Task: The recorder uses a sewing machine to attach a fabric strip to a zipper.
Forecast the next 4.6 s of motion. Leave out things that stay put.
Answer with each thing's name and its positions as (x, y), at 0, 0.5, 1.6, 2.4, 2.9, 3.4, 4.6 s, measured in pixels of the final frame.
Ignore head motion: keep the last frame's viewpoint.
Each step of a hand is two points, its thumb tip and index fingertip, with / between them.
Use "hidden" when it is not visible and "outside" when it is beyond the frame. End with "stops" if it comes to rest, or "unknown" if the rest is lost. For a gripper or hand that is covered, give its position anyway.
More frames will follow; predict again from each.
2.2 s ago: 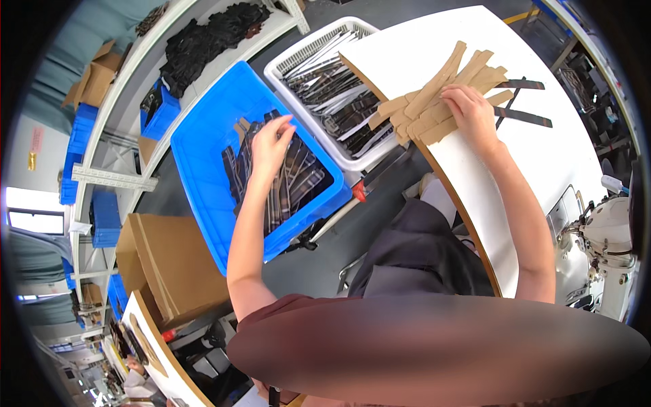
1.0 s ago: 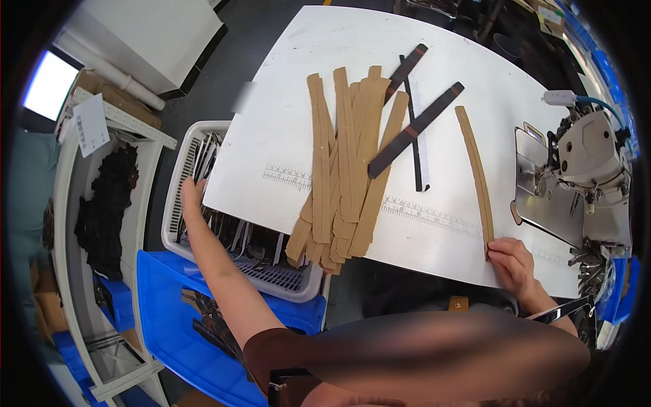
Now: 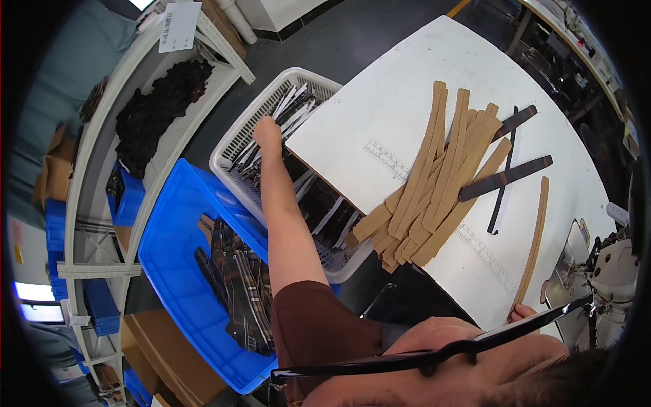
tan fabric strip: (536, 244) (535, 235) (534, 241) (526, 296) (503, 305) (519, 301) (506, 298)
bunch of plaid fabric strips: (285, 114) (238, 97) (366, 148) (370, 127) stops
dark olive zipper: hidden hidden hidden hidden hidden (565, 355) (525, 344)
left hand: (271, 124)/(270, 124) (243, 108)/(235, 107) (396, 126)/(370, 76) (518, 276)/(534, 240) (509, 308)/(534, 281) (544, 293)/(562, 276) (531, 279)/(552, 257)
right hand: (509, 323)/(513, 317) (513, 313)/(515, 306) (434, 184)/(434, 158) (472, 358)/(505, 323) (527, 356)/(541, 346) (567, 360)/(570, 356) (525, 341)/(548, 322)

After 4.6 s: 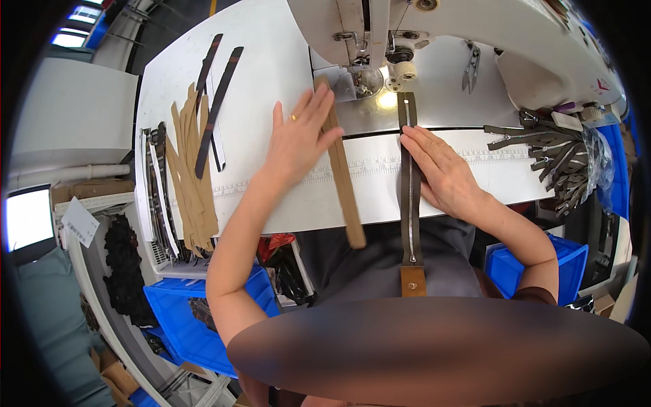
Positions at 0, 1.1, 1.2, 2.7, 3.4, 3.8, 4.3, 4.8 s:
tan fabric strip: (341, 168) (371, 168) (371, 168) (369, 166) (369, 166) (365, 166) (364, 165) (374, 174)
dark olive zipper: (410, 183) (399, 164) (399, 163) (384, 159) (383, 159) (380, 160) (379, 159) (383, 165)
left hand: (336, 132)/(329, 94) (364, 120)/(360, 95) (363, 118)/(360, 95) (357, 113)/(360, 94) (356, 115)/(362, 95) (355, 116)/(362, 96) (356, 115)/(362, 95) (366, 147)/(368, 123)
right hand: (415, 178)/(407, 139) (411, 118)/(400, 99) (409, 117)/(399, 98) (386, 121)/(375, 110) (386, 123)/(374, 107) (379, 130)/(370, 105) (377, 132)/(371, 106) (383, 124)/(373, 102)

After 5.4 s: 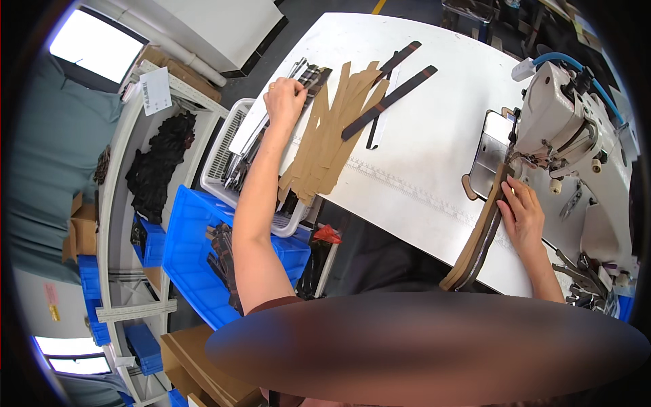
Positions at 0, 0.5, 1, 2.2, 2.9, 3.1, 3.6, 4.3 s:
tan fabric strip: (479, 226) (475, 227) (476, 224) (462, 265) (462, 264) (462, 264) (460, 267) (458, 270)
dark plaid fabric strip: (251, 126) (415, 222) (450, 232) (476, 228) stops
left hand: (302, 88)/(296, 86) (397, 245)/(416, 228) (449, 219)/(464, 206) (485, 184)/(496, 177) (485, 179)/(499, 174) (486, 182)/(499, 175) (490, 194)/(500, 178) (492, 189)/(502, 174)

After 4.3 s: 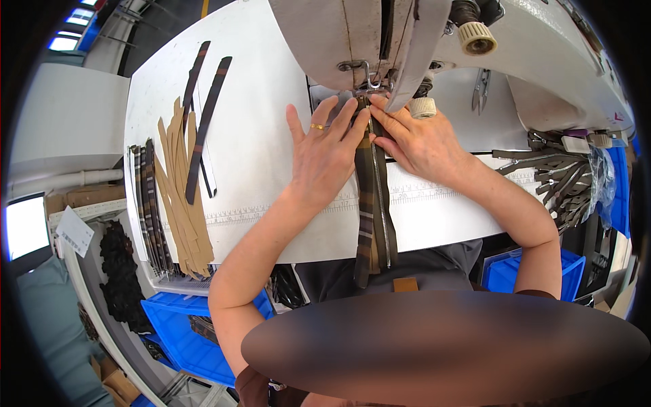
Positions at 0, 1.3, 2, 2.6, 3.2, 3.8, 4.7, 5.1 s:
tan fabric strip: (373, 254) (381, 251) (379, 250) (380, 251) (384, 254) (382, 235) (378, 207) (378, 207)
dark plaid fabric strip: (366, 193) (369, 194) (363, 191) (366, 193) (369, 192) (374, 188) (365, 169) (365, 190)
left hand: (361, 138)/(362, 114) (369, 136)/(366, 113) (355, 144)/(365, 113) (368, 147)/(362, 119) (369, 144)/(364, 115) (351, 141)/(361, 123) (359, 220)/(371, 203) (356, 244)/(370, 229)
right hand: (381, 139)/(378, 111) (386, 116)/(379, 97) (383, 132)/(377, 107) (382, 132)/(377, 109) (383, 128)/(381, 110) (391, 121)/(375, 99) (425, 181)/(415, 154) (410, 251)/(395, 243)

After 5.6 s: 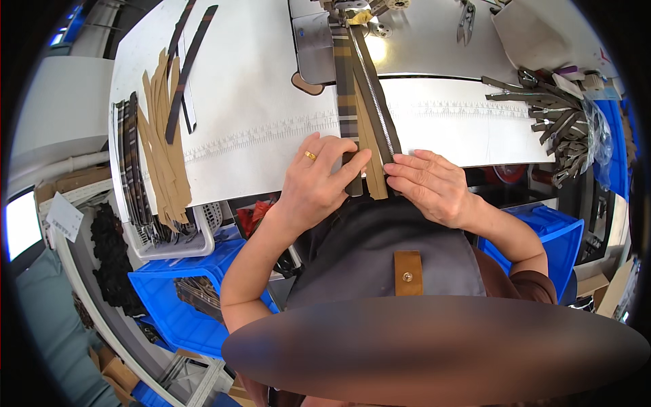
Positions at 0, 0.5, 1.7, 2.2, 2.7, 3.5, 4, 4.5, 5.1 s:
tan fabric strip: (364, 127) (365, 141) (365, 96) hidden hidden hidden hidden hidden hidden
dark olive zipper: (377, 110) (372, 110) (375, 108) (373, 113) (373, 110) (367, 81) (362, 60) (359, 49) (355, 44)
dark plaid fabric strip: (347, 112) (351, 112) (360, 110) (359, 114) (359, 110) (352, 80) (348, 58) (347, 48) (346, 43)
left hand: (352, 171)/(366, 152) (341, 173)/(354, 156) (351, 171)/(365, 160) (347, 74)/(337, 53) (344, 71)/(337, 54) (344, 71)/(339, 50) (343, 67)/(335, 44) (342, 67)/(336, 46) (340, 62)/(344, 40)
right hand: (402, 188)/(393, 177) (393, 193)/(385, 181) (395, 178)/(379, 156) (398, 183)/(379, 163) (399, 181)/(382, 165) (390, 165)/(374, 133) (385, 131)/(368, 100) (377, 99)/(361, 69) (371, 68)/(360, 43)

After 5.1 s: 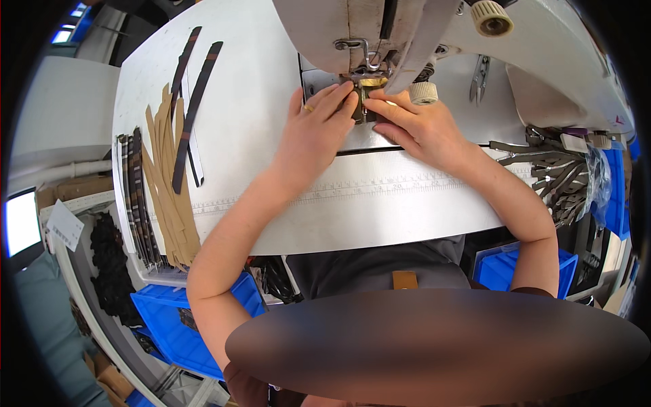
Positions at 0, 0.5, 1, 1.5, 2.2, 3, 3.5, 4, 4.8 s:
dark olive zipper: (365, 100) (367, 95) (363, 95) (369, 96) (364, 94) (357, 84) hidden hidden (393, 207)
dark plaid fabric strip: (357, 102) (353, 90) (350, 85) (356, 92) (351, 86) hidden hidden hidden (380, 205)
left hand: (350, 122)/(354, 97) (344, 124)/(356, 108) (348, 113)/(356, 99) (340, 110)/(351, 95) (347, 114)/(351, 106) (330, 103)/(344, 90) (320, 105)/(341, 92) outside (247, 260)/(253, 251)
right hand: (380, 130)/(371, 104) (386, 130)/(370, 116) (385, 122)/(372, 104) (401, 85)/(393, 89) (375, 104)/(368, 90) (385, 107)/(370, 91) (401, 126)/(393, 108) (397, 118)/(390, 103) (397, 144)/(370, 127)

